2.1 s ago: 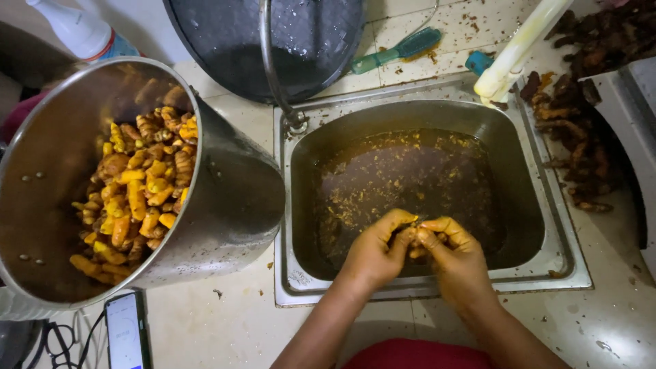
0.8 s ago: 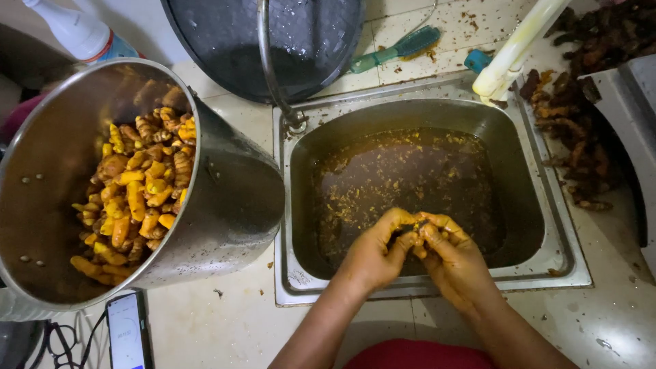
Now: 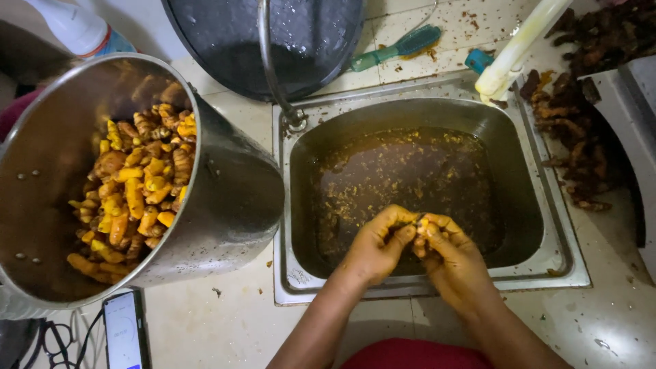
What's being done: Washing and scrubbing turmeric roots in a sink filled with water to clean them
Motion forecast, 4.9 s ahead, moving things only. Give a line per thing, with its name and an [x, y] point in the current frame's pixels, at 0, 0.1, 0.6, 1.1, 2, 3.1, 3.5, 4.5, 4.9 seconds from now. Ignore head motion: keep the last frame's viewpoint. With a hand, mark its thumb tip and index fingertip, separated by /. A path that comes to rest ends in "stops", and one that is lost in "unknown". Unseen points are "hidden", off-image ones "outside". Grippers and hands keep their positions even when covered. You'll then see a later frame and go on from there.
dark-handled knife: [402, 228] [406, 230] [403, 230] [398, 214] [407, 223] [312, 262] [313, 256] [308, 254] [307, 250]
small turmeric root pieces: [422, 232] [426, 228] [425, 229] [428, 225] [429, 227] [420, 232] [423, 232] [413, 236] [414, 242]
left hand: [412, 228]/[415, 226] [418, 237]/[423, 224] [414, 240]/[420, 223] [403, 218]/[407, 203] [398, 235]/[403, 230] [417, 249]/[396, 240] [421, 248]/[397, 229] [417, 251]/[392, 237] [417, 256]/[389, 236]
right hand: [428, 231]/[430, 221] [433, 227]/[431, 216] [430, 228]/[427, 218] [432, 226]/[426, 206] [436, 228]/[431, 208] [425, 233]/[419, 222] [427, 231]/[423, 220] [422, 235]/[407, 224] [418, 240]/[406, 231]

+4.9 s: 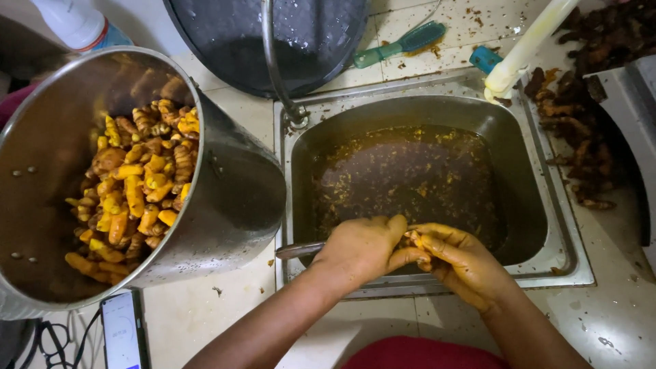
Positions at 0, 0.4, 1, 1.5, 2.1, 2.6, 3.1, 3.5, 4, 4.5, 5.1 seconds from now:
dark-handled knife: [310, 249] [307, 252] [311, 244] [308, 248] [308, 253] [307, 255] [312, 250] [314, 256] [415, 223] [415, 236] [412, 223]
left hand: [421, 256]/[393, 235] [420, 257]/[392, 235] [421, 260]/[401, 247] [426, 255]/[395, 233] [422, 269]/[390, 237] [427, 263]/[394, 241] [422, 255]/[393, 234] [417, 251]/[398, 245] [408, 241]/[413, 210] [420, 249]/[420, 225] [412, 227]/[408, 232]
right hand: [422, 239]/[409, 230] [418, 241]/[407, 234] [421, 242]/[409, 234] [422, 240]/[409, 226] [426, 239]/[413, 221] [421, 245]/[412, 230] [428, 237]/[415, 218] [425, 233]/[417, 217] [434, 230]/[427, 212] [431, 235]/[429, 222] [416, 241]/[424, 235]

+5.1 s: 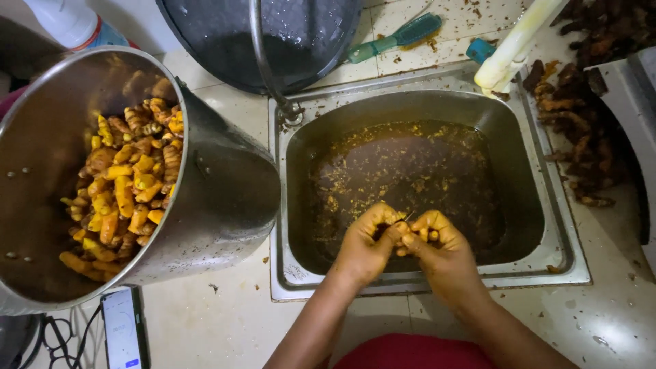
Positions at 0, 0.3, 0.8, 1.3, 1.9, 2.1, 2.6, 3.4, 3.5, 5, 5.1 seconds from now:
dark-handled knife: [402, 220] [396, 218] [396, 230] [396, 241] [343, 279] [343, 279] [343, 279] [391, 234] [387, 230] [319, 242] [318, 248]
small turmeric root pieces: [407, 236] [410, 230] [418, 225] [417, 229] [424, 233] [421, 234] [421, 234] [417, 236] [421, 232] [414, 220] [412, 218]
left hand: [402, 224]/[398, 229] [398, 225]/[396, 214] [391, 223]/[396, 213] [422, 247]/[408, 222] [436, 264]/[430, 230] [425, 260]/[423, 222] [424, 248]/[416, 236] [413, 241]/[410, 230] [410, 237]/[403, 228] [409, 234]/[399, 229] [410, 235]/[396, 221]
right hand: [407, 238]/[415, 232] [415, 234]/[415, 226] [421, 231]/[422, 217] [459, 204]/[405, 200] [472, 201]/[415, 195] [467, 206]/[407, 198] [467, 207]/[407, 199] [422, 231]/[416, 228] [429, 224]/[421, 225] [414, 217]/[412, 218] [413, 216]/[406, 207]

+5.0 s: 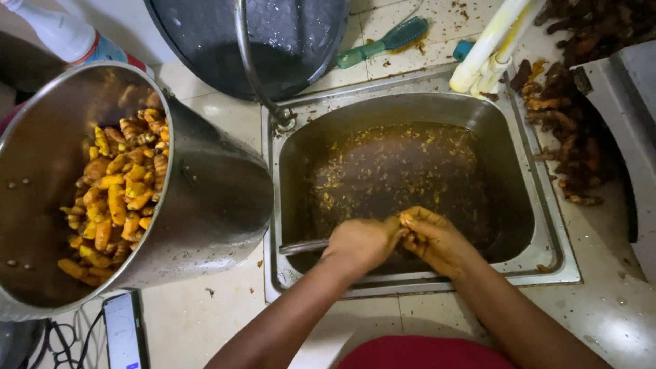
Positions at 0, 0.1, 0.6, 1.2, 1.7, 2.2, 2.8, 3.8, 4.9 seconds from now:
left hand: [400, 236]/[390, 232] [401, 237]/[388, 224] [399, 233]/[386, 223] [404, 230]/[386, 216] [394, 239]/[386, 234] [393, 236]/[386, 229] [403, 243]/[383, 223] [401, 236]/[387, 218] [394, 232]/[383, 229]
right hand: [406, 219]/[405, 221] [405, 218]/[398, 210] [408, 217]/[402, 214] [405, 213]/[394, 208] [406, 221]/[399, 213] [404, 220]/[397, 210] [409, 220]/[402, 215] [405, 217]/[397, 211] [405, 220]/[396, 209]

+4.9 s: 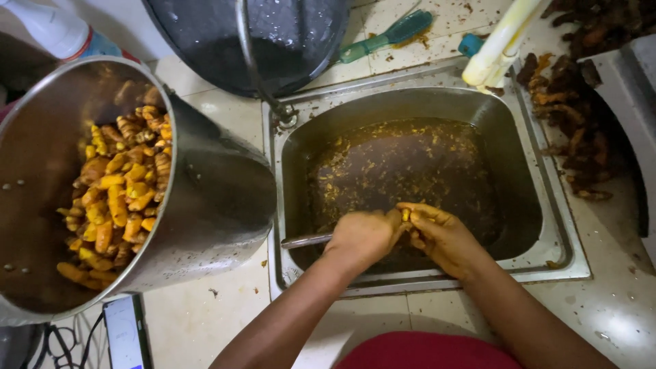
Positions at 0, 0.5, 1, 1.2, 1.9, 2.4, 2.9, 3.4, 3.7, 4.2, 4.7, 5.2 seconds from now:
dark-handled knife: [313, 240] [309, 244] [310, 244] [308, 243] [306, 249] [307, 247] [307, 249] [308, 249] [305, 254] [300, 255] [304, 255] [366, 293]
small turmeric root pieces: [406, 217] [405, 222] [403, 222] [402, 224] [404, 226] [403, 224] [408, 227] [402, 225] [405, 222] [402, 231] [405, 221] [364, 190]
left hand: [401, 229]/[389, 226] [410, 237]/[389, 222] [404, 236]/[387, 224] [404, 239]/[388, 224] [406, 239]/[386, 229] [404, 245]/[384, 227] [408, 242]/[389, 232] [405, 243]/[387, 229] [406, 249]/[391, 232] [403, 244]/[384, 233] [390, 225]/[383, 221] [379, 239]/[385, 237]
right hand: [410, 217]/[401, 206] [410, 224]/[404, 212] [409, 225]/[401, 212] [407, 226]/[398, 216] [407, 225]/[399, 215] [406, 223]/[397, 211] [407, 226]/[401, 217] [406, 224]/[397, 214] [406, 221]/[403, 213] [406, 229]/[399, 222] [411, 219]/[399, 209] [369, 188]/[360, 188]

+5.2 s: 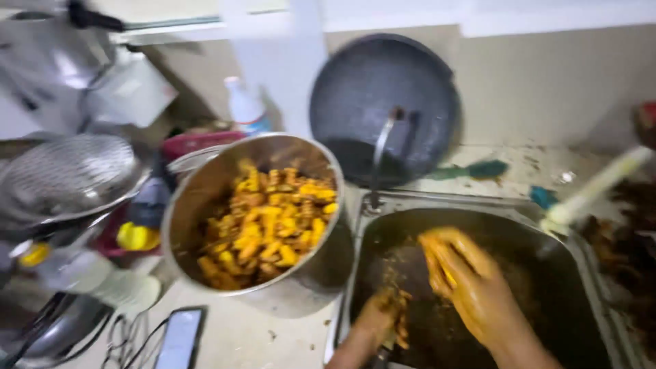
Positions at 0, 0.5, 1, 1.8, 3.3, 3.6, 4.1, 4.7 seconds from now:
dark-handled knife: [383, 354] [357, 335] [359, 296] [351, 307] [347, 265] [348, 268] [350, 256] [350, 256]
slim turmeric root pieces: [402, 318] [369, 300] [367, 298] [361, 282] hidden hidden hidden hidden
knobbly turmeric root cluster: hidden hidden hidden [421, 264] [435, 261] stops
left hand: [405, 299]/[411, 299] [358, 266]/[372, 264] [363, 287]/[372, 271] [354, 246]/[360, 247] [424, 263]/[415, 257] [432, 260]/[413, 247] stops
right hand: [436, 249]/[425, 246] [376, 140]/[368, 131] [402, 243]/[407, 231] [441, 238]/[411, 241] [435, 241]/[432, 244] [432, 244]/[426, 244] stops

